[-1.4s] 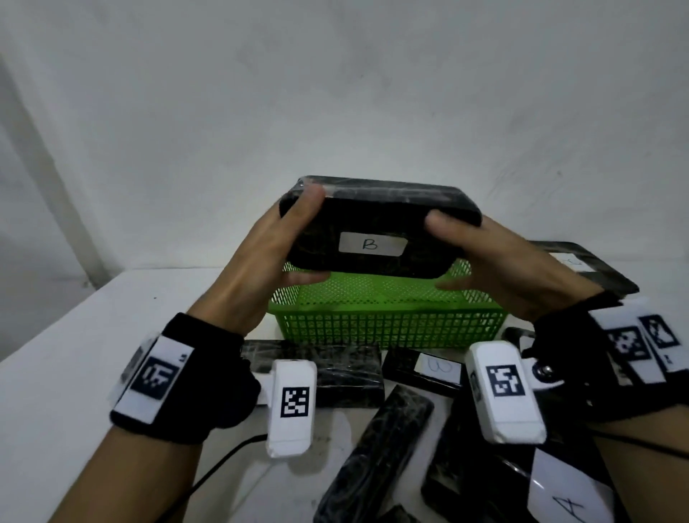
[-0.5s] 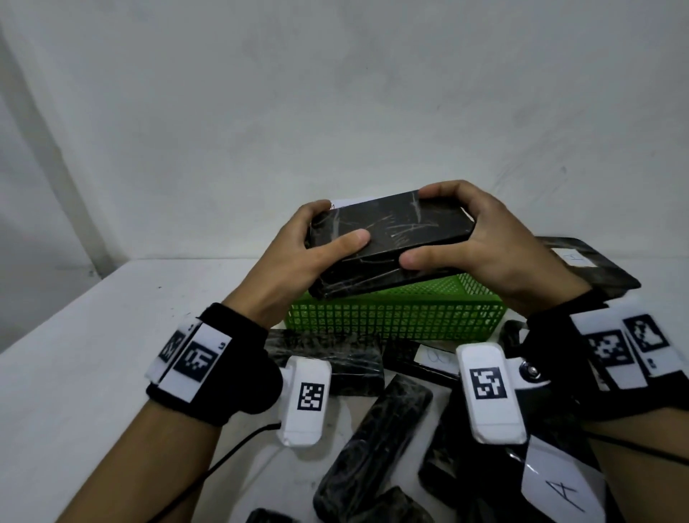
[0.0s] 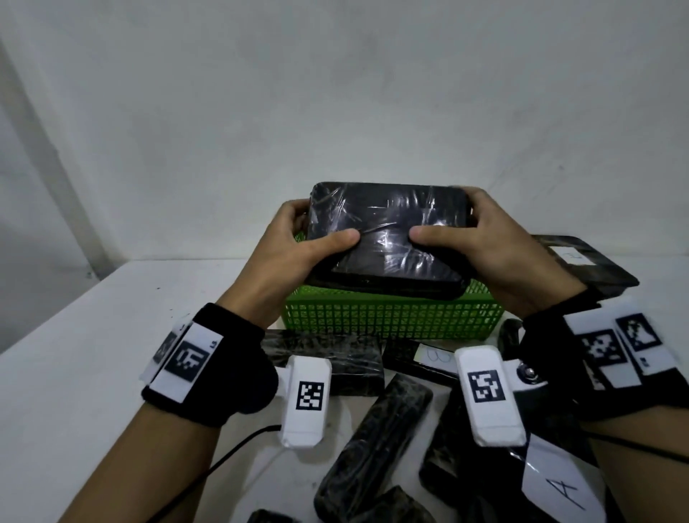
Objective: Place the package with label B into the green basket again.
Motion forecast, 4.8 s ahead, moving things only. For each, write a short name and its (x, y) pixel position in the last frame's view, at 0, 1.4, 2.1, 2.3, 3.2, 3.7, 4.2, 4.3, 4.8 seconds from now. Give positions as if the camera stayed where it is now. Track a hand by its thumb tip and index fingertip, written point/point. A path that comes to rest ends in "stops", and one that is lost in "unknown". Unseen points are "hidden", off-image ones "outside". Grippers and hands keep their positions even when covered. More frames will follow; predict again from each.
black rounded package labeled B: (388, 237) (391, 214) (393, 230) (397, 225) (394, 226) (434, 212) (391, 205) (382, 207) (391, 204)
left hand: (356, 232)/(327, 202) (353, 203)/(338, 189) (349, 230)/(323, 216) (347, 220)/(322, 206) (368, 210)/(358, 210) (387, 240)/(385, 200) (365, 183)/(379, 172) (363, 190)/(375, 173) (345, 180)/(363, 196)
right hand: (408, 233)/(433, 193) (409, 229)/(442, 196) (413, 234)/(443, 175) (419, 231)/(447, 173) (425, 205)/(439, 210) (513, 137)/(504, 162) (411, 239)/(396, 158) (399, 241)/(397, 155) (386, 254)/(393, 164)

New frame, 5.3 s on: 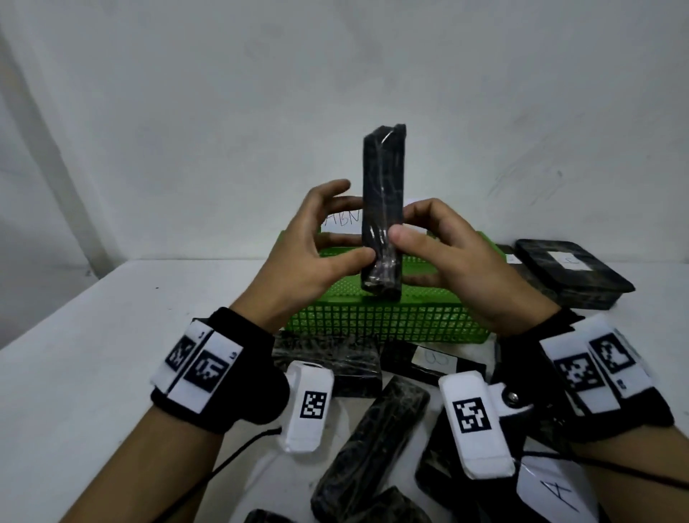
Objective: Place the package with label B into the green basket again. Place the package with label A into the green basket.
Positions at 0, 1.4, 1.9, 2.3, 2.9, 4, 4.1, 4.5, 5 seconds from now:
black rounded package labeled B: (383, 210) (380, 201) (384, 214) (411, 199) (407, 217) (613, 296) (610, 325) (592, 331) (569, 328)
left hand: (373, 249)/(352, 183) (361, 236)/(371, 229) (339, 214)/(351, 194) (375, 219)/(367, 190) (349, 234)/(355, 183) (588, 299)/(567, 263) (588, 314)/(578, 284) (568, 338)/(561, 313) (514, 313)/(501, 292)
right hand: (387, 228)/(389, 225) (405, 222)/(440, 126) (412, 217)/(423, 160) (410, 221)/(419, 193) (430, 223)/(405, 181) (679, 290)/outside (669, 311)/outside (622, 325)/(664, 309) (529, 334)/(544, 326)

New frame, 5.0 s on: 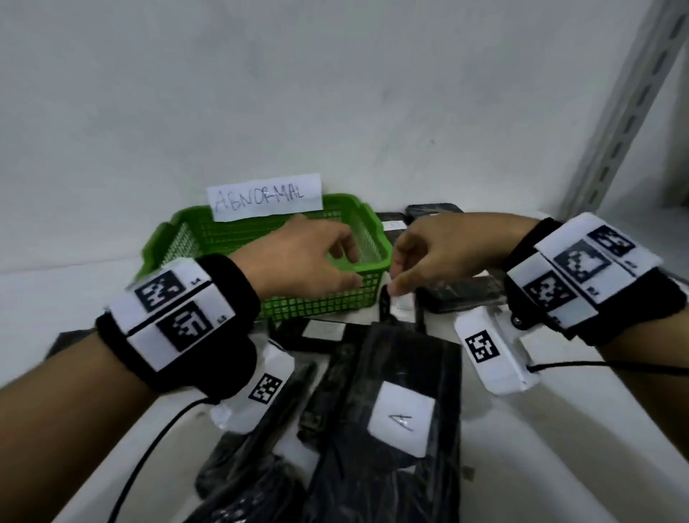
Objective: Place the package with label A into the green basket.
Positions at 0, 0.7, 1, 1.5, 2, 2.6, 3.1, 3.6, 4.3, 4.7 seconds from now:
black rectangular package with red A label: hidden (100, 376) (94, 379) outside (197, 204) (261, 223) (241, 217) (228, 227) (243, 212) (250, 227)
left hand: (367, 278)/(359, 260) (79, 401)/(86, 346) (82, 426)/(104, 340) outside (158, 212)/(149, 189) (228, 245)/(214, 213) (212, 219)/(192, 211) (212, 232)/(178, 214) (193, 191)/(191, 191) (215, 219)/(192, 197)
right hand: (381, 294)/(398, 285) (178, 405)/(166, 352) (172, 396)/(155, 347) (102, 280)/(139, 238) (271, 185)/(290, 188) (302, 221)/(335, 196) (290, 208)/(304, 182) (278, 211)/(288, 200) (289, 208)/(320, 188) (293, 227)/(317, 184)

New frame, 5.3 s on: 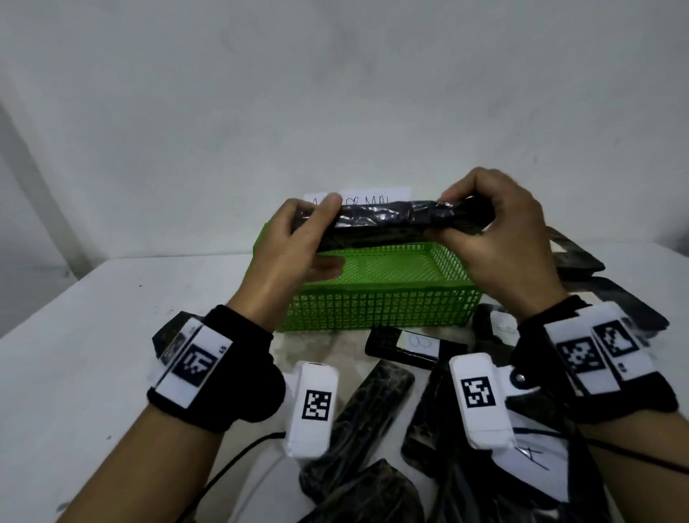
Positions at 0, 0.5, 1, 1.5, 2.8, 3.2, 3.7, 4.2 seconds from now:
black rectangular package with red A label: (394, 222) (395, 220) (392, 223) (409, 226) (384, 210) (417, 211) (425, 187) (397, 228)
left hand: (331, 189)/(330, 215) (365, 229)/(336, 207) (346, 243)/(309, 167) (291, 174)/(357, 185) (387, 245)/(376, 204) (402, 266)/(392, 219) (376, 255)/(395, 173) (369, 226)/(383, 226)
right hand: (423, 229)/(442, 207) (414, 223)/(431, 211) (414, 218)/(461, 160) (454, 218)/(480, 157) (408, 199)/(416, 171) (396, 230)/(418, 193) (493, 128)/(415, 154) (390, 232)/(397, 189)

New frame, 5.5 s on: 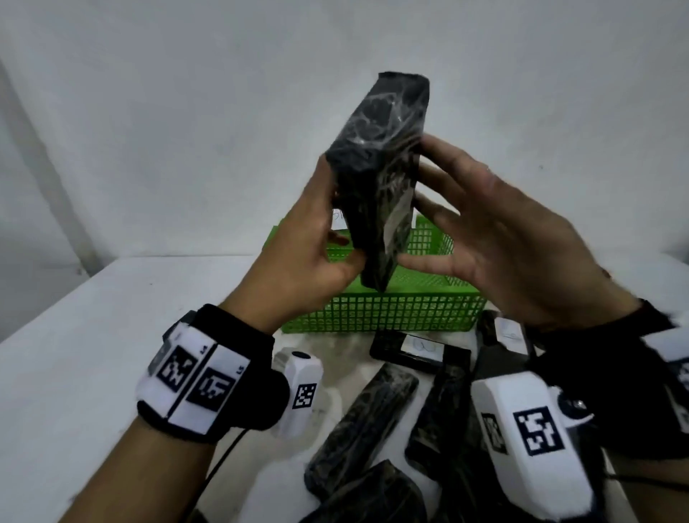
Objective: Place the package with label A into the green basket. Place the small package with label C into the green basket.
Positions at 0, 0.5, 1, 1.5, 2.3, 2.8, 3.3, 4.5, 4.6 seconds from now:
black rectangular package with red A label: (381, 175) (412, 219) (359, 192) (366, 189) (330, 254) (331, 254) (331, 255) (336, 259) (336, 259)
small black package labeled C: (186, 332) (186, 332) (186, 332) (186, 332) (186, 332) hidden hidden (177, 331) (152, 307)
left hand: (382, 243)/(364, 147) (394, 277)/(395, 185) (382, 234)/(343, 165) (269, 164)/(293, 182) (275, 180)/(283, 195) (295, 201)/(301, 208) (294, 213)/(300, 219) (197, 307)/(189, 321) (165, 282)/(180, 300)
right hand: (457, 177)/(404, 142) (426, 220)/(422, 189) (375, 262)/(394, 165) (386, 238)/(393, 163) (351, 271)/(338, 241) (337, 269)/(335, 247) (335, 270)/(331, 251) (192, 279)/(192, 277) (180, 277)/(182, 265)

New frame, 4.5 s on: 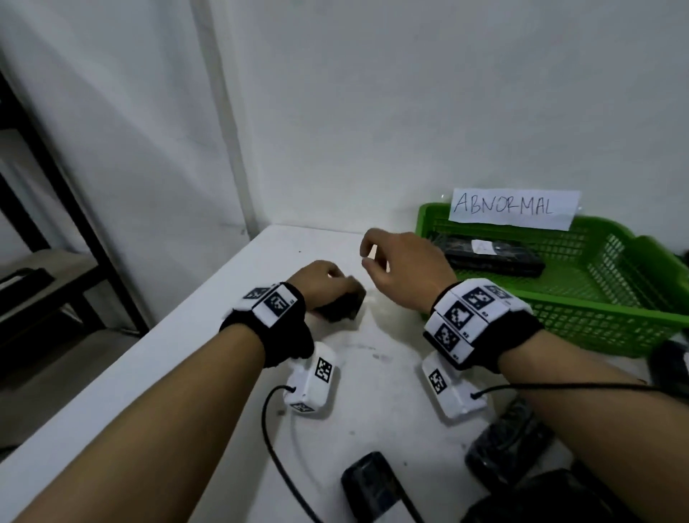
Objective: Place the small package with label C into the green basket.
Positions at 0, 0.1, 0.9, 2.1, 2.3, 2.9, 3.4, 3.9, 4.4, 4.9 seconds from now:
small black package labeled C: (342, 300) (335, 278) (592, 247) (581, 263) (575, 248) (594, 261) (579, 292) (573, 280) (591, 257) (584, 259)
left hand: (358, 282)/(347, 292) (342, 257)/(352, 275) (570, 254)/(557, 227) (561, 256)/(556, 247) (563, 257)/(556, 225) (559, 271)/(587, 233) (538, 277)/(549, 250) (554, 285)/(547, 250) (566, 274)/(557, 262) (548, 274)/(567, 238)
right hand: (364, 258)/(362, 256) (359, 255)/(358, 245) (599, 241)/(597, 222) (571, 254)/(576, 233) (620, 230)/(568, 233) (576, 269)/(578, 236) (567, 274)/(568, 225) (574, 264)/(583, 230) (588, 258)/(599, 229) (578, 252)/(586, 227)

